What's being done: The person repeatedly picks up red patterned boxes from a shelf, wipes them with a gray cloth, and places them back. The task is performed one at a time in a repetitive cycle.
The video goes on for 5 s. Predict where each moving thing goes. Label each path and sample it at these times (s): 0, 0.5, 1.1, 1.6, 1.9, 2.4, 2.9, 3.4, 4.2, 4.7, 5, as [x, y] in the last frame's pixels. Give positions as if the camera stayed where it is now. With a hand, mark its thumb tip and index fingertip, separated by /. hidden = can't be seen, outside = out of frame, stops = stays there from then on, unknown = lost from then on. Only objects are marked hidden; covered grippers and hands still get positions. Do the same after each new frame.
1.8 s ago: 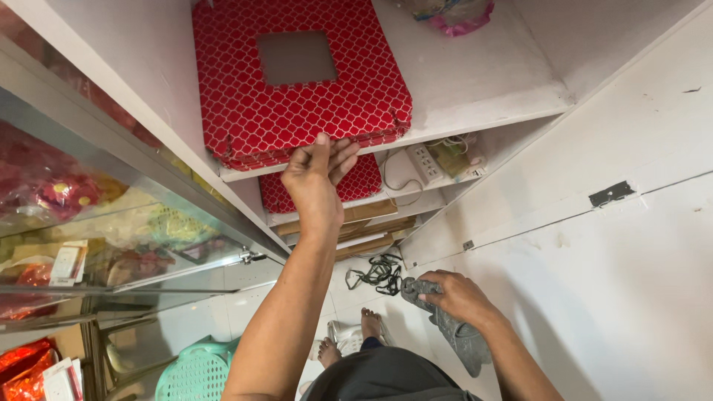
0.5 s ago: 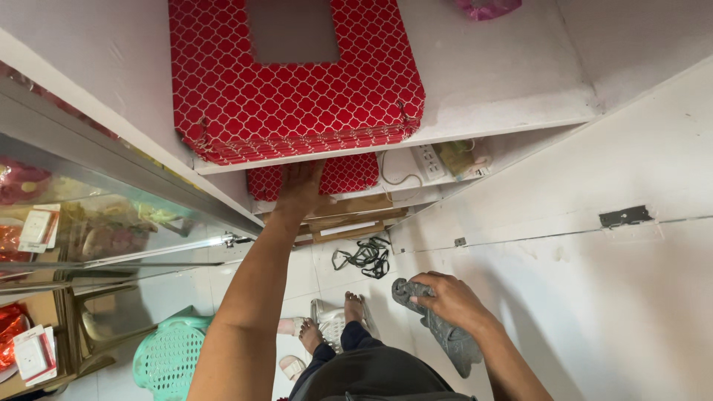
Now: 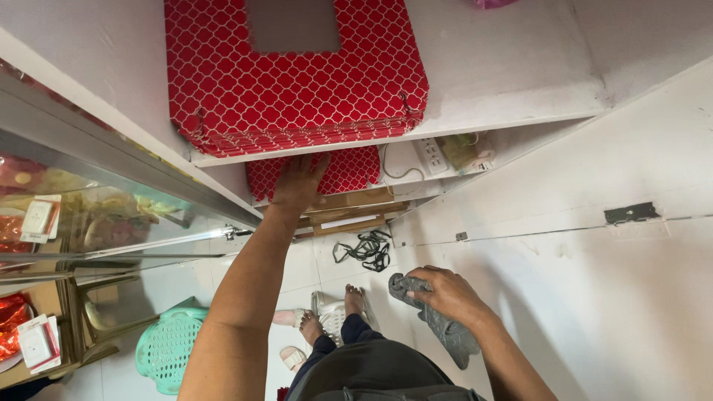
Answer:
gray cloth: [443, 322] [441, 324] [435, 321] [442, 321] [450, 319] [413, 273] [401, 231] [343, 271] [399, 240] [348, 281] [415, 255]
flat red patterned box with window: [313, 169] [313, 167] [324, 191] [328, 183] [337, 195] [338, 207] [348, 230] [363, 232] [366, 252] [374, 244] [363, 243]
left hand: [326, 203]/[331, 155] [328, 197]/[331, 168] [329, 252]/[326, 249] [320, 218]/[315, 217] [307, 229]/[304, 227] [292, 237]/[291, 232] [296, 257]/[284, 229] [297, 261]/[286, 231] [305, 275]/[299, 246] [309, 269]/[303, 248] [297, 272]/[290, 247]
right hand: [413, 295]/[406, 281] [411, 297]/[404, 283] [405, 298]/[397, 280] [413, 298]/[403, 279] [424, 293]/[417, 269] [389, 250]/[387, 223] [386, 201]/[392, 182] [331, 251]/[319, 223] [394, 186]/[400, 170] [343, 258]/[336, 233] [411, 212]/[416, 198]

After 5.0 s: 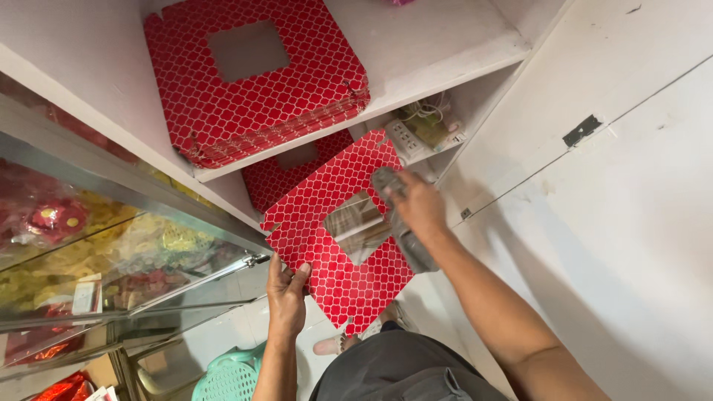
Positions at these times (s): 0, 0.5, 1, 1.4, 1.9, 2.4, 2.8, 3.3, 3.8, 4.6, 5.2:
gray cloth: [403, 225] [397, 237] [354, 279] [387, 250] [432, 215] [338, 260] [431, 297] [458, 298] [456, 292] [460, 288] [465, 291]
flat red patterned box with window: [356, 227] [350, 224] [338, 208] [336, 208] [368, 218] [374, 224] [384, 222] [314, 87] [299, 71] [254, 55] [252, 55]
left hand: [305, 265]/[295, 246] [299, 265]/[286, 244] [297, 258]/[270, 243] [296, 254]/[265, 240] [320, 262]/[301, 240] [317, 254]/[306, 225] [324, 245]/[325, 215] [287, 179]/[273, 183] [307, 151]/[309, 155] [276, 123]/[286, 130] [280, 143]/[300, 143]
right hand: [389, 189]/[390, 176] [386, 209]/[383, 196] [358, 277]/[338, 264] [382, 248]/[373, 230] [422, 188]/[427, 172] [353, 266]/[333, 250] [411, 285]/[400, 273] [433, 274]/[429, 259] [429, 272]/[428, 256] [432, 269]/[431, 254] [436, 271]/[435, 256]

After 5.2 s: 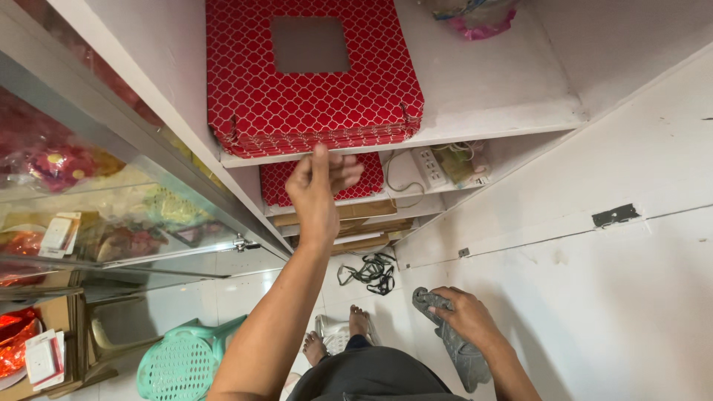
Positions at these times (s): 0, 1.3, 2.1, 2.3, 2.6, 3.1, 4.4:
gray cloth: [455, 338] [452, 334] [448, 333] [448, 332] [449, 332] [413, 286] [327, 300]
flat red patterned box with window: [320, 176] [321, 184] [342, 207] [342, 208] [345, 206] [356, 224] [361, 260]
left hand: [321, 151]/[340, 156] [332, 208]/[330, 189] [313, 249]/[315, 230] [297, 249]/[283, 242] [322, 235]/[318, 238] [314, 258]/[305, 238] [302, 297]/[277, 257]
right hand: [430, 309]/[432, 293] [427, 306]/[428, 292] [423, 306]/[423, 291] [422, 306]/[422, 290] [422, 305]/[421, 289] [396, 268]/[398, 244] [308, 259]/[298, 234]

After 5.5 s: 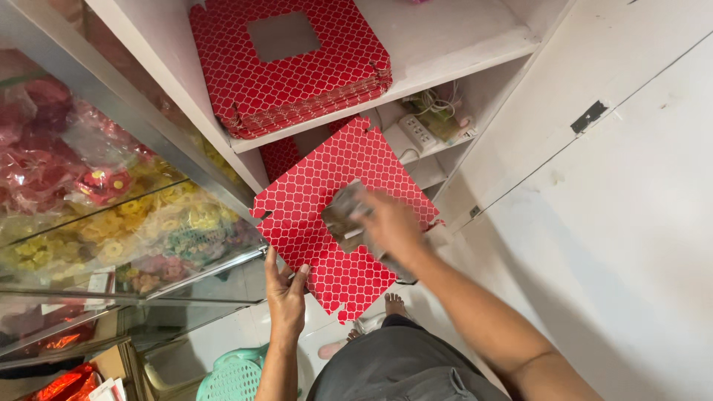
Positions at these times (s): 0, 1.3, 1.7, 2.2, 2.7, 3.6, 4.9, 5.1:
gray cloth: [365, 226] [351, 266] [459, 220] [469, 248] [470, 244] [457, 238] [442, 242] [440, 241]
flat red patterned box with window: [350, 217] [349, 187] [348, 168] [324, 51] [295, 49] [282, 37] [285, 45] [285, 45]
flat red patterned box with window: [299, 148] [299, 148] [299, 148] [299, 148] [299, 148] [299, 148] [320, 166] [321, 169]
left hand: [304, 268]/[274, 243] [291, 247]/[257, 219] [285, 231]/[249, 203] [301, 141]/[279, 138] [323, 108]/[322, 111] [318, 83]/[332, 92] [321, 184]/[322, 176] [326, 194]/[323, 177]
right hand: [354, 215]/[346, 198] [361, 261]/[334, 251] [457, 197]/[456, 174] [463, 219]/[466, 202] [460, 217]/[460, 199] [446, 214]/[439, 198] [431, 229]/[419, 213] [429, 225]/[416, 210]

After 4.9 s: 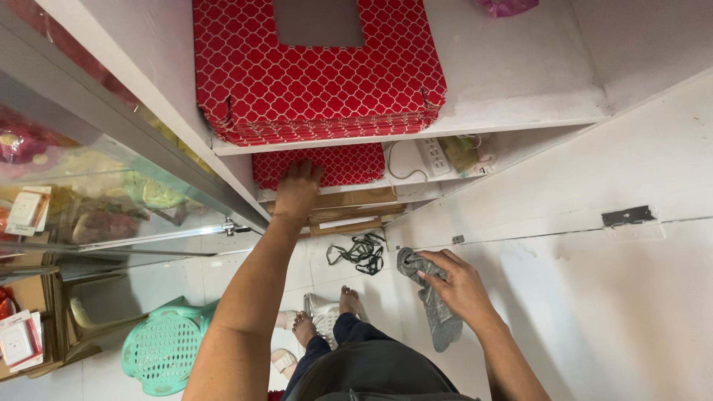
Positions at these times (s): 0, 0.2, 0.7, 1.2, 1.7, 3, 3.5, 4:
gray cloth: [433, 299] [431, 295] [429, 298] [431, 302] [432, 303] [429, 293] [412, 245] [365, 271]
flat red patterned box with window: [319, 164] [318, 165] [319, 166] [318, 163] [317, 164] [344, 192] [365, 224] [367, 233]
left hand: [313, 180]/[317, 171] [316, 190]/[318, 170] [316, 189]/[319, 170] [330, 198]/[326, 170] [321, 186]/[329, 170] [319, 217]/[308, 213] [310, 255]/[299, 227] [306, 268]/[289, 236]
right hand: [425, 279]/[417, 257] [424, 273]/[415, 253] [419, 276]/[410, 256] [418, 279]/[410, 260] [420, 281]/[408, 260] [419, 273]/[410, 248] [404, 211]/[406, 191] [362, 260]/[348, 230]

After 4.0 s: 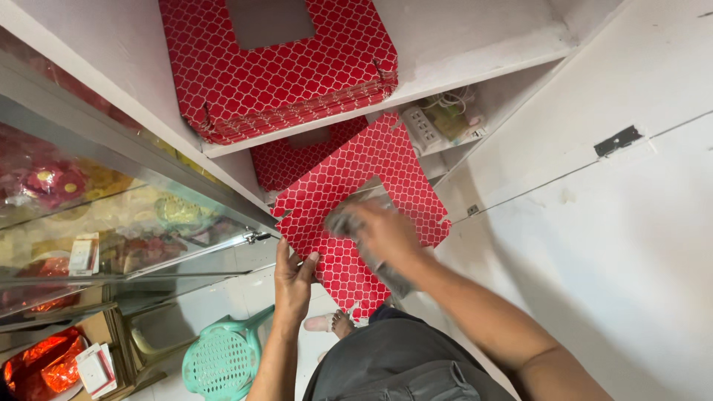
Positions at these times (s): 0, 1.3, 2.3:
gray cloth: [365, 245] [555, 201] [390, 228]
flat red patterned box with window: [363, 212] [328, 221] [377, 236]
left hand: [314, 254]/[294, 228] [261, 267]/[241, 248] [318, 266]/[297, 230]
right hand: [361, 235]/[342, 210] [560, 154]/[568, 137] [376, 207]/[376, 181]

